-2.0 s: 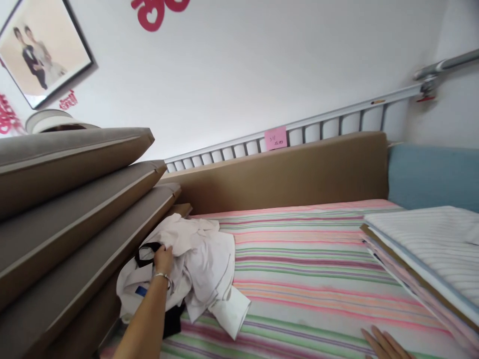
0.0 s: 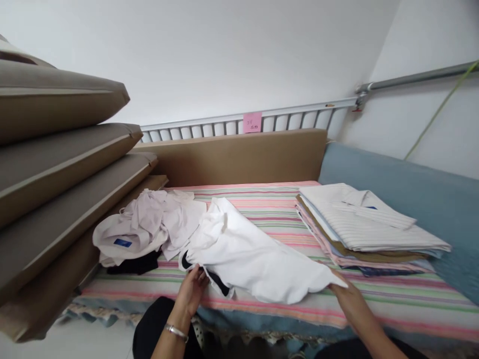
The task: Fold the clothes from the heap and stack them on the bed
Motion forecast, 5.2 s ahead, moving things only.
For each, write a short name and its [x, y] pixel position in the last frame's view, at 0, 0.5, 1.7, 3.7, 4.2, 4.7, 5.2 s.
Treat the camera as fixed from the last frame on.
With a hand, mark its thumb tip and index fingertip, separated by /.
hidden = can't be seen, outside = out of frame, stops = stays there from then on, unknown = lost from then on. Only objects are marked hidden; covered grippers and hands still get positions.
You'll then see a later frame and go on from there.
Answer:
white blouse with black collar: [251, 257] [250, 258] [235, 258] [300, 289] [244, 260] [241, 263] [252, 268]
left hand: [200, 263]/[202, 263] [211, 272]/[207, 272] [166, 260]/[165, 257] unknown
right hand: [326, 276]/[317, 262] [287, 298]/[274, 287] [294, 303]/[278, 287] [335, 193]/[341, 212] [296, 255]/[292, 248] [288, 275]/[288, 267] [321, 276]/[316, 271]

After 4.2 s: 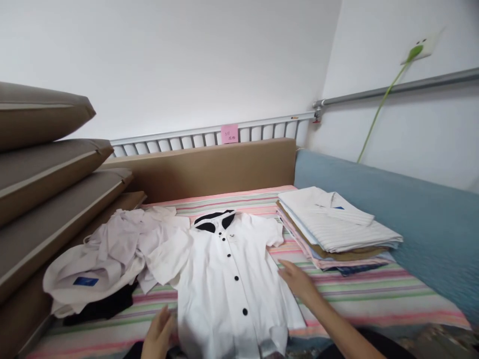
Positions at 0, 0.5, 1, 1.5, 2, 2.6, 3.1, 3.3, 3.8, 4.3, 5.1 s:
white blouse with black collar: [231, 279] [228, 283] [239, 288] [234, 292] [238, 287] [241, 289] [241, 288] [237, 280] [234, 270] [232, 267] [229, 250]
left hand: [176, 312]/[167, 303] [203, 342]/[196, 344] [190, 350]/outside unknown
right hand: [280, 266]/[276, 258] [275, 289]/[275, 280] [305, 286]/[300, 280] [307, 300]/[300, 289] [292, 288]/[284, 276] [276, 263]/[272, 251] [277, 263]/[272, 252] [275, 257]/[268, 252] [249, 219]/[244, 215] [246, 214]/[246, 214] [260, 180]/[261, 181]

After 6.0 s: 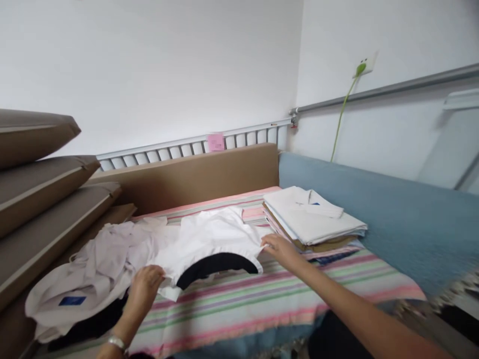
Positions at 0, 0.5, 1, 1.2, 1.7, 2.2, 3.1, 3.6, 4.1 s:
white blouse with black collar: [212, 244] [213, 278] [215, 274] [218, 275] [218, 266] [217, 262] [217, 262] [214, 272] [198, 267]
left hand: [164, 274]/[164, 276] [164, 331]/[167, 328] [220, 306]/[220, 286] [210, 284]/[208, 273] [196, 253]/[192, 245] [204, 243]/[201, 236] [228, 275]/[228, 260] [232, 275]/[230, 261] unknown
right hand: [266, 247]/[261, 249] [282, 295]/[275, 295] [233, 300]/[229, 283] [237, 279]/[236, 268] [237, 245]/[236, 238] [229, 238]/[228, 231] [278, 251]/[280, 244] [275, 247]/[276, 250] [222, 281]/[218, 273]

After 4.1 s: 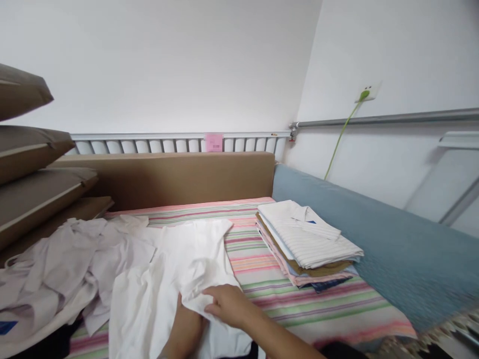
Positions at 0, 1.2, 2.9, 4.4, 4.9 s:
white blouse with black collar: [180, 284] [183, 269] [175, 288] [196, 275] [198, 271]
right hand: [208, 305]/[203, 293] [226, 217]/[225, 209] [190, 295]/[192, 274] [195, 242]/[195, 238] [190, 230]/[193, 232]

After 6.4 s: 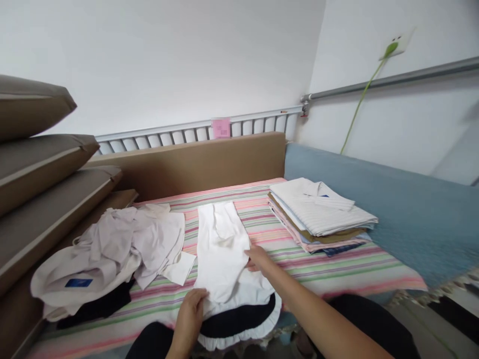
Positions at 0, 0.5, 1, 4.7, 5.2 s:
left hand: [201, 295]/[207, 294] [196, 284]/[208, 274] [193, 277]/[211, 270] [207, 263]/[208, 266] [205, 267]/[203, 263]
right hand: [245, 248]/[242, 251] [282, 281]/[264, 266] [261, 270]/[248, 261] [270, 285]/[265, 270] [270, 286]/[265, 272]

